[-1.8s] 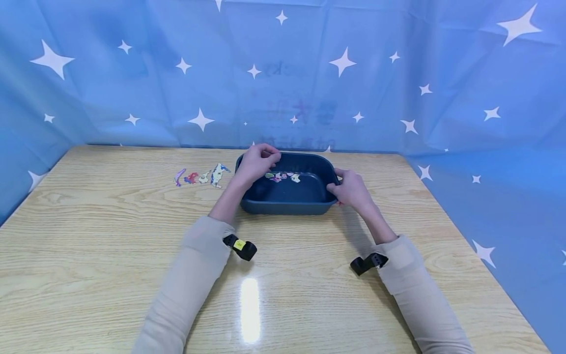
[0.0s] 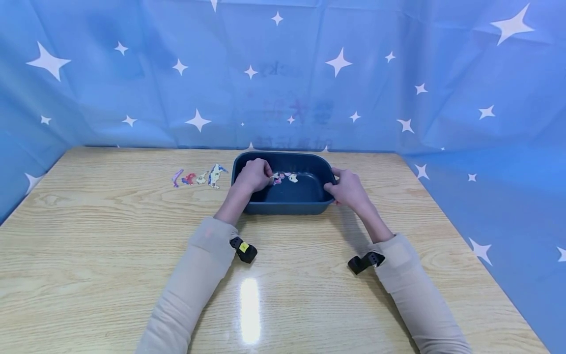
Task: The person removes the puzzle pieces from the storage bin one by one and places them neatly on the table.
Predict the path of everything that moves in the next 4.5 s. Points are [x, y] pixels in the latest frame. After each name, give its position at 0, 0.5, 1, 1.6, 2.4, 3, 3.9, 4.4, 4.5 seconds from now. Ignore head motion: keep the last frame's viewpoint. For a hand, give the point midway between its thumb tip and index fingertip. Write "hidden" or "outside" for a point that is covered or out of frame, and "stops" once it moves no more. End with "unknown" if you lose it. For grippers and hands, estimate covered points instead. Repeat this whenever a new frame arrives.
light green puzzle piece: hidden [278, 169] [270, 158] [239, 154] [196, 161] [176, 169] [167, 177] hidden hidden
left hand: [279, 179] [286, 168] [279, 159] [246, 152] [200, 157] [178, 167] [167, 174] [185, 160] [193, 157]

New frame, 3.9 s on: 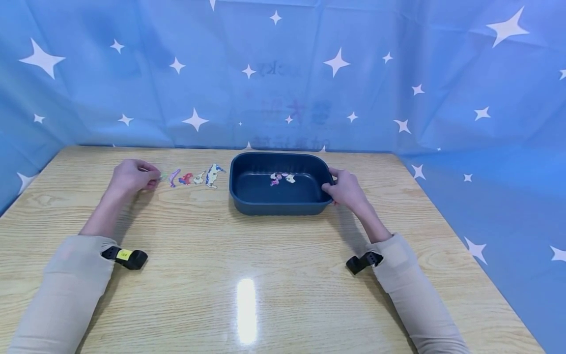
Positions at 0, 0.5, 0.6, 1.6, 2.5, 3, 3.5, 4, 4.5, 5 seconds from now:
small purple puzzle piece: [274, 182] [274, 182] [274, 182] [274, 182] [277, 187] [278, 189] [279, 189] [286, 169] [262, 156] [231, 159]
left hand: [164, 174] [182, 159] [191, 157] [268, 163] [287, 177] [288, 187] [288, 190] [292, 171] [268, 158] [237, 159]

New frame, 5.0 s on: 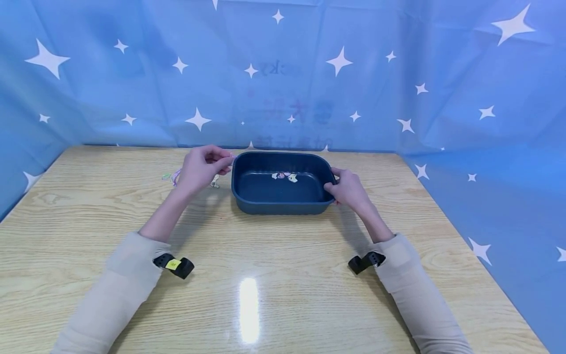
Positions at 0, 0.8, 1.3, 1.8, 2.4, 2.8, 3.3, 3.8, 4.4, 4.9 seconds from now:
small purple puzzle piece: [233, 158] [220, 186] [219, 196] stops
left hand: [239, 158] [222, 190] [222, 199] [219, 196] [232, 171] [251, 167] [278, 164] [286, 164] [284, 173] [283, 183]

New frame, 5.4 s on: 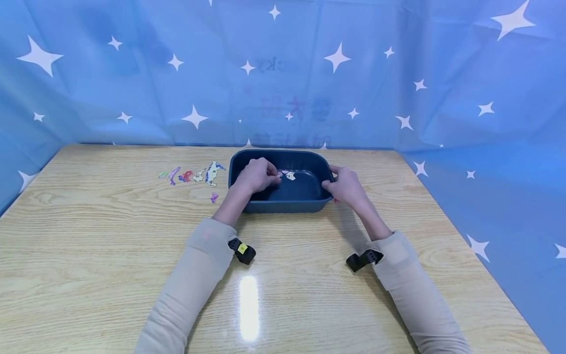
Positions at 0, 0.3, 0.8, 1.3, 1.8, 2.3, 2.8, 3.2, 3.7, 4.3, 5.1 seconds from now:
small green and cream puzzle piece: hidden hidden [284, 173] [276, 168] [245, 164] [215, 176] [200, 194] stops
left hand: [286, 180] [286, 178] [290, 173] [282, 166] [251, 164] [221, 178] [203, 194] [202, 198] [205, 197] [205, 188] [229, 163]

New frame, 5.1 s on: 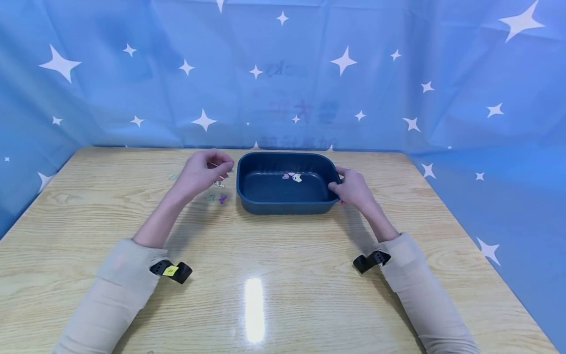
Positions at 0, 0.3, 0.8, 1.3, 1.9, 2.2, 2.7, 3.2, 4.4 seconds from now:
small pink puzzle piece: [286, 177] [286, 177] [286, 177] [286, 177] [286, 177] [286, 177] [287, 187] [293, 191] [296, 188]
left hand: [238, 164] [247, 159] [286, 156] [301, 156] [295, 169] [295, 173] [298, 186] [300, 189] [305, 188]

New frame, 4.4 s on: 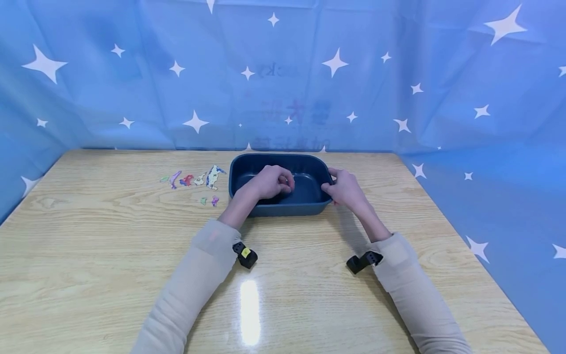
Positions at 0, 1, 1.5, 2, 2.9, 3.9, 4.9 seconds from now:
small pink puzzle piece: [288, 190] [280, 174] [254, 167] [216, 175] [194, 199] stops
left hand: [298, 189] [286, 171] [259, 166] [223, 175] [197, 199] [202, 184] [253, 165]

